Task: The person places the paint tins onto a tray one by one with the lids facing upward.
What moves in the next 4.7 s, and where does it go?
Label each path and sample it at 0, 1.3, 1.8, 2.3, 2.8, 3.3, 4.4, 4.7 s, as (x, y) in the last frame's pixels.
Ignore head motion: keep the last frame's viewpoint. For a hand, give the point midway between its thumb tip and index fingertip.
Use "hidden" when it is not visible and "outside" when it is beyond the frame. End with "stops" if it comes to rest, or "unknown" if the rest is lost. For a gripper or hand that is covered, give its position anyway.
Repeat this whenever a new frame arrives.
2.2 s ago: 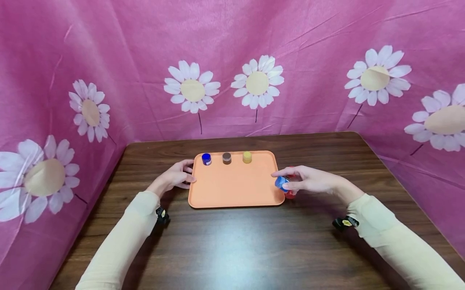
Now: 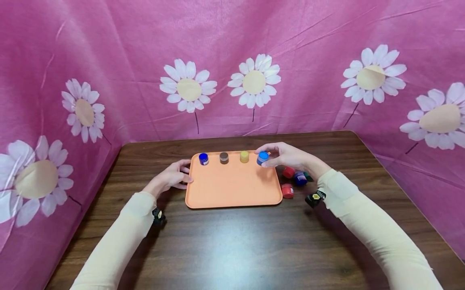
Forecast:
right hand: (264, 160) (261, 155) (262, 156) (262, 156) (262, 156) (263, 156) (288, 179) (291, 191)

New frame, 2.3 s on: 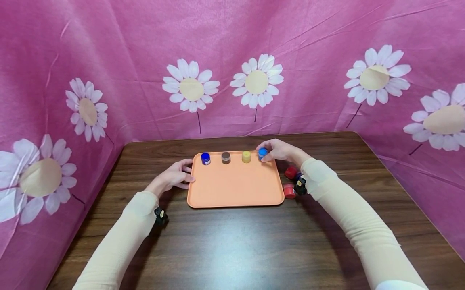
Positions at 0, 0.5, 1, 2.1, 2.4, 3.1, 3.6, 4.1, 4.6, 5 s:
red paint tin: (290, 192) (290, 192) (290, 192) (290, 192) (290, 192) (289, 189) (287, 190) (286, 191) (288, 188) (283, 182)
right hand: (264, 157) (264, 156) (265, 156) (290, 180) (293, 191) (286, 198) (283, 199) (282, 200) (285, 195) (281, 188)

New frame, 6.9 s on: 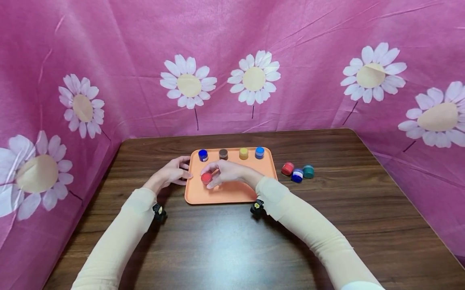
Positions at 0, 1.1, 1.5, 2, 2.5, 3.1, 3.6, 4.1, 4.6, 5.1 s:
red paint tin: (207, 178) (203, 184) (204, 183) (203, 185) stops
right hand: (208, 184) (204, 188) (205, 187) (205, 190) (205, 189) (203, 190) (210, 183) (254, 163) (288, 159) (287, 165)

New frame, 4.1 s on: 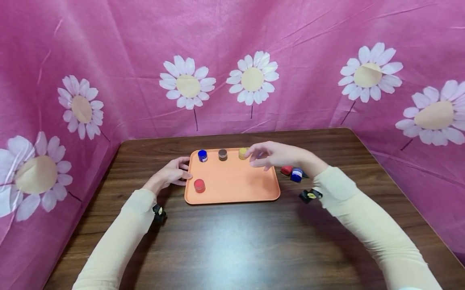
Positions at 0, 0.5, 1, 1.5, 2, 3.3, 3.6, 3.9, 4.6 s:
red paint tin: (286, 170) (286, 170) (286, 170) (285, 166) (284, 165) (284, 164) (283, 164) (283, 164) (279, 148)
right hand: (253, 163) (287, 158) (286, 164) (286, 170) (285, 171) (284, 171) (284, 171) (283, 170) (276, 155)

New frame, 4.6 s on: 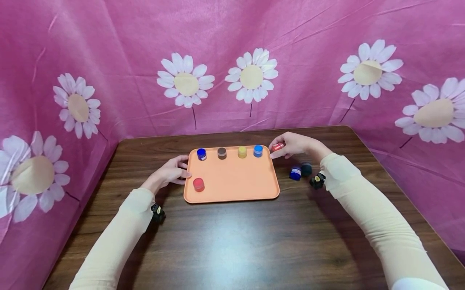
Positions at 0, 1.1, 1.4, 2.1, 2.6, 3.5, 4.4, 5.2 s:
red paint tin: (278, 147) (237, 157) (232, 162) (226, 167) (226, 174) (224, 177) (222, 181) (224, 181)
right hand: (276, 154) (239, 164) (233, 168) (226, 174) (225, 181) (221, 184) (223, 188) (223, 188)

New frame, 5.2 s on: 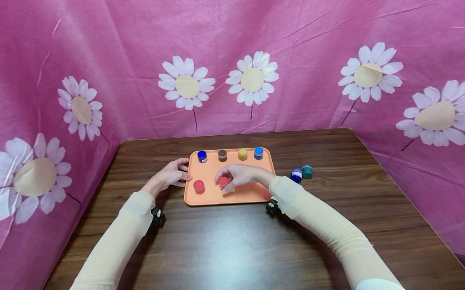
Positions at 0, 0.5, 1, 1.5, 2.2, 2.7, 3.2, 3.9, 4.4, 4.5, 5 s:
dark green paint tin: (307, 172) (307, 172) (307, 172) (307, 172) (307, 172) (308, 172) (308, 172) (308, 172) (311, 167) (311, 163) (292, 156)
right hand: (223, 190) (223, 190) (227, 185) (262, 168) (308, 169) (310, 176) (308, 176) (308, 177) (312, 169) (311, 166) (291, 161)

